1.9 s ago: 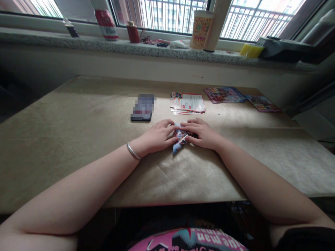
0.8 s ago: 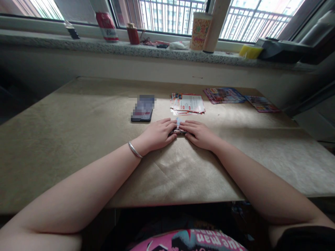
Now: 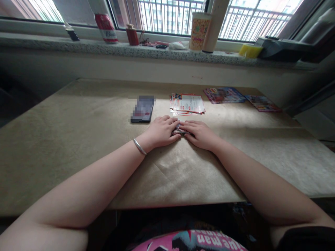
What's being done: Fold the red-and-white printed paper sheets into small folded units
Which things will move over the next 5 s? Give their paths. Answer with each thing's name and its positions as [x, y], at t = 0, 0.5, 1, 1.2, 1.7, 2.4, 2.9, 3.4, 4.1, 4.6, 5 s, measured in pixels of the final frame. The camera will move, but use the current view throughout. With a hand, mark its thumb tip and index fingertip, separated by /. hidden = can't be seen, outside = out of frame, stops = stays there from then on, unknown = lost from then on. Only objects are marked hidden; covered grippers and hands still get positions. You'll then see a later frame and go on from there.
left hand: [181, 135]/[180, 123] [181, 136]/[180, 122] [176, 130]/[178, 121] [177, 131]/[179, 121] [180, 133]/[179, 121] [180, 133]/[179, 122] [180, 133]/[180, 122] [180, 133]/[179, 122] [179, 136]/[180, 122] [181, 134]/[184, 135] [174, 136]/[181, 136]
right hand: [185, 135]/[178, 129] [186, 135]/[182, 130] [185, 136]/[178, 134] [184, 137]/[178, 137] [185, 138]/[179, 140] [195, 136]/[189, 139] [199, 137]/[195, 138] [207, 136]/[202, 138] [197, 132]/[192, 134] [193, 135]/[188, 136] [191, 135]/[187, 136]

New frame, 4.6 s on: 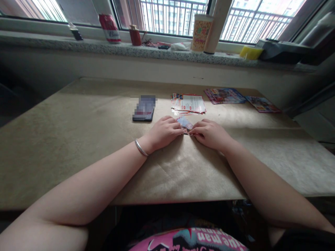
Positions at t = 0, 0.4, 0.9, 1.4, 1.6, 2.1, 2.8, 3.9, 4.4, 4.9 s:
red-and-white printed paper sheet: [185, 125] [184, 126] [181, 126] [180, 126] [180, 126] [180, 126] [181, 126] [182, 126] [178, 124] [177, 123]
left hand: [182, 133]/[185, 134] [175, 135]/[182, 136] [166, 131]/[170, 134] [154, 131]/[156, 133] [152, 131]/[154, 134] [164, 128]/[161, 125] [175, 131]/[172, 132] [179, 131]/[174, 132] [173, 126]/[168, 129] [170, 126]/[168, 129]
right hand: [194, 134]/[189, 136] [192, 134]/[187, 136] [192, 135]/[188, 137] [192, 135]/[188, 137] [193, 135]/[188, 137] [192, 135]/[189, 136] [188, 134]/[186, 134] [189, 132]/[187, 133] [197, 129]/[197, 129] [200, 129]/[201, 128]

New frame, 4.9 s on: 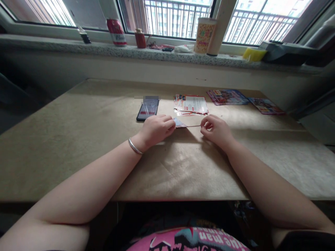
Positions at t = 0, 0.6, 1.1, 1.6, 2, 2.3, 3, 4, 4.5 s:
red-and-white printed paper sheet: [180, 123] [184, 127] [184, 128] [184, 126] [187, 126] [186, 127] [184, 129] [185, 129] [183, 137]
left hand: [174, 126]/[171, 128] [176, 129]/[173, 131] [182, 133]/[178, 134] [172, 126]/[169, 129] [165, 124]/[162, 126] [168, 125]/[166, 127] [177, 133]/[176, 126] [179, 132]/[182, 132] [179, 130]/[178, 135]
right hand: [203, 129]/[203, 128] [192, 132]/[192, 133] [188, 134]/[190, 137] [196, 132]/[198, 134] [199, 132]/[201, 134] [198, 134]/[200, 136] [192, 135]/[192, 125] [193, 132]/[192, 136] [188, 141]/[185, 139]

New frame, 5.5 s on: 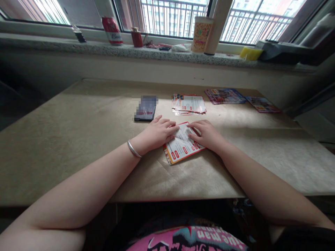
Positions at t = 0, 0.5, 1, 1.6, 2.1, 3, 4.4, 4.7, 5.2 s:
red-and-white printed paper sheet: [181, 143] [180, 138] [181, 137] [180, 133] [182, 123] [180, 121] stops
left hand: [174, 136]/[179, 129] [171, 130]/[173, 129] [179, 144]/[184, 133] [173, 132]/[176, 122] [179, 146]/[182, 131] [178, 135]/[171, 138] [174, 126]/[177, 123] [174, 127]/[178, 127] [174, 129]/[172, 131]
right hand: [189, 135]/[187, 128] [192, 134]/[190, 126] [192, 132]/[196, 132] [191, 134]/[192, 133] [198, 126]/[196, 126] [192, 129]/[189, 128] [189, 132]/[184, 130] [191, 131]/[183, 128] [195, 134]/[193, 136]

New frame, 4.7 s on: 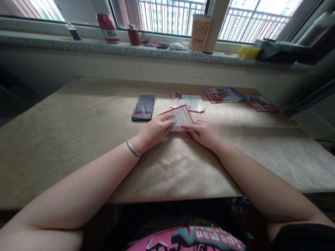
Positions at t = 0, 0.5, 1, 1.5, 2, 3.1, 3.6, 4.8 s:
left hand: [172, 126]/[176, 126] [172, 129]/[171, 130] [172, 124]/[171, 127] [170, 123]/[169, 126] [171, 124]/[169, 126] [173, 130]/[176, 128] [172, 129]/[175, 127] [172, 128]/[171, 127]
right hand: [189, 130]/[182, 127] [194, 134]/[192, 135] [187, 134]/[180, 133] [187, 130]/[179, 126] [185, 129]/[177, 126] [188, 129]/[183, 130] stops

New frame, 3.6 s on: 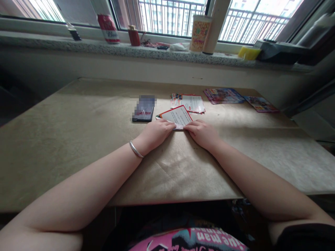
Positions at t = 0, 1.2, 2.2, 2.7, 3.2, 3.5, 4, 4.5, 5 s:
left hand: [173, 130]/[176, 128] [172, 129]/[171, 128] [175, 133]/[171, 127] [177, 134]/[179, 125] [181, 138]/[178, 125] [180, 138]/[178, 125] [180, 138]/[178, 125] [182, 138]/[180, 125] [182, 138]/[183, 127]
right hand: [188, 129]/[183, 130] [189, 127]/[184, 129] [191, 128]/[186, 128] [191, 128]/[187, 129] [191, 129]/[187, 129] [192, 128]/[189, 130] [192, 128]/[188, 129] [192, 127]/[188, 128] [195, 127]/[190, 128]

